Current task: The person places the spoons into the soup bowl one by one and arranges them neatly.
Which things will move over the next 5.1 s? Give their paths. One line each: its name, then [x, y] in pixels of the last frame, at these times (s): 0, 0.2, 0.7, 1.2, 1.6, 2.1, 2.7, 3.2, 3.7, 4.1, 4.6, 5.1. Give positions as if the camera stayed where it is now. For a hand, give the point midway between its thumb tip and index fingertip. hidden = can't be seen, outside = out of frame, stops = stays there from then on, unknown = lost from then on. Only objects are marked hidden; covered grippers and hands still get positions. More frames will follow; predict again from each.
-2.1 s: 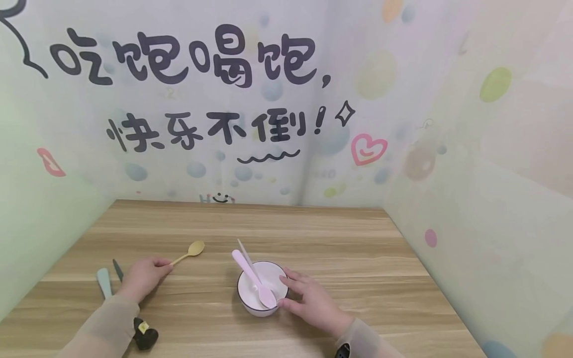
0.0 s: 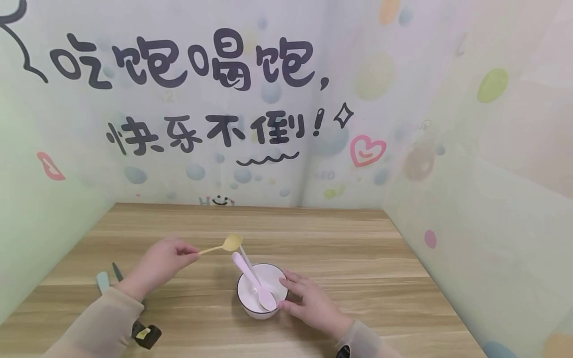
yellow spoon: [217, 248] [222, 250] [230, 256] [235, 263] [239, 269] [242, 273] [244, 277] [245, 281] [246, 284] [248, 287] stops
left hand: [199, 256] [204, 258] [212, 262] [217, 267] [220, 271] [225, 276] [227, 277] [228, 280] [231, 282] [233, 283] stops

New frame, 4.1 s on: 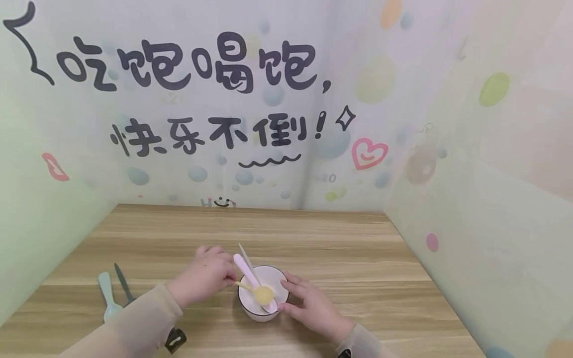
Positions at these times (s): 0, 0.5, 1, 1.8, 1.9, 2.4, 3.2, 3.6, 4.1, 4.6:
left hand: [234, 284] [237, 284] [238, 285] [242, 283] [243, 283] [245, 279] [238, 273] [222, 268] [200, 268] [182, 273]

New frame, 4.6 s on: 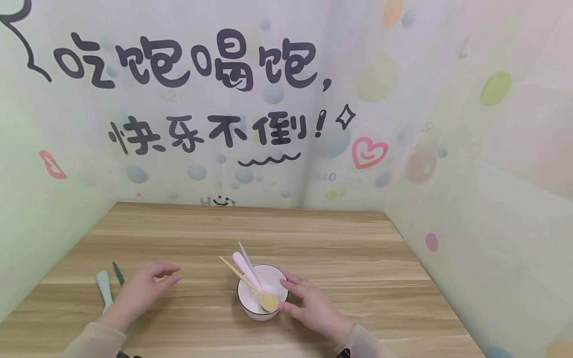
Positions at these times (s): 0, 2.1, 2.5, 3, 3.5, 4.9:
dark teal spoon: [122, 280] [134, 288] [151, 285] [169, 280] [180, 274] [180, 271]
left hand: [181, 272] [132, 283] [146, 282] [160, 282] [171, 281] [169, 279]

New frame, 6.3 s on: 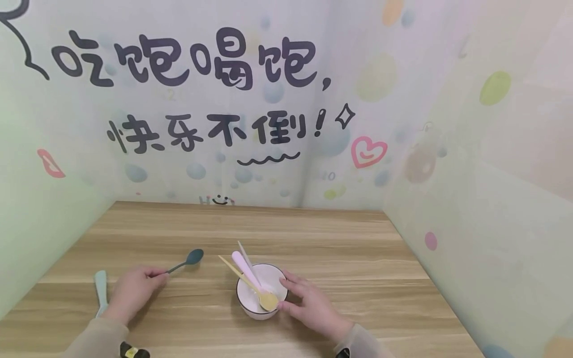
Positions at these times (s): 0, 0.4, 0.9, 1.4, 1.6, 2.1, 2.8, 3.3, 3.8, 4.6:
dark teal spoon: [181, 265] [181, 259] [185, 253] [189, 248] [191, 247] [201, 251] [214, 258] [224, 265] [230, 271] [235, 274]
left hand: [168, 274] [167, 267] [170, 262] [174, 258] [177, 256] [186, 258] [199, 265] [207, 269] [214, 273] [219, 276]

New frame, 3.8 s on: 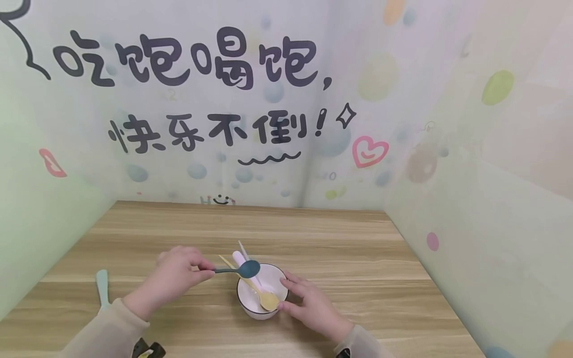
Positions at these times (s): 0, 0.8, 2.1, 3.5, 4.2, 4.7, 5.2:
dark teal spoon: [230, 271] [235, 274] [241, 282] [244, 286] [249, 288] stops
left hand: [214, 273] [219, 276] [227, 283] [232, 284] [238, 285] stops

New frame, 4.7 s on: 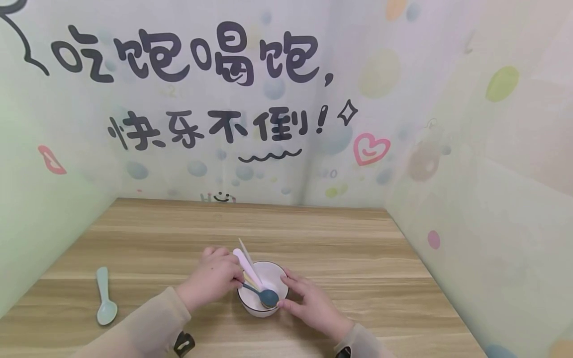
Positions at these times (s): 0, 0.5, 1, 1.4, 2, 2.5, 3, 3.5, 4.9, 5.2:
light blue spoon: [105, 295] [105, 295] [105, 295] [105, 295] [105, 295] [105, 295] [105, 295] [105, 295] [107, 296] [121, 292]
left hand: [240, 284] [241, 285] [240, 282] [241, 277] [240, 273] [228, 266] [197, 258] [164, 255] [104, 279] [113, 280]

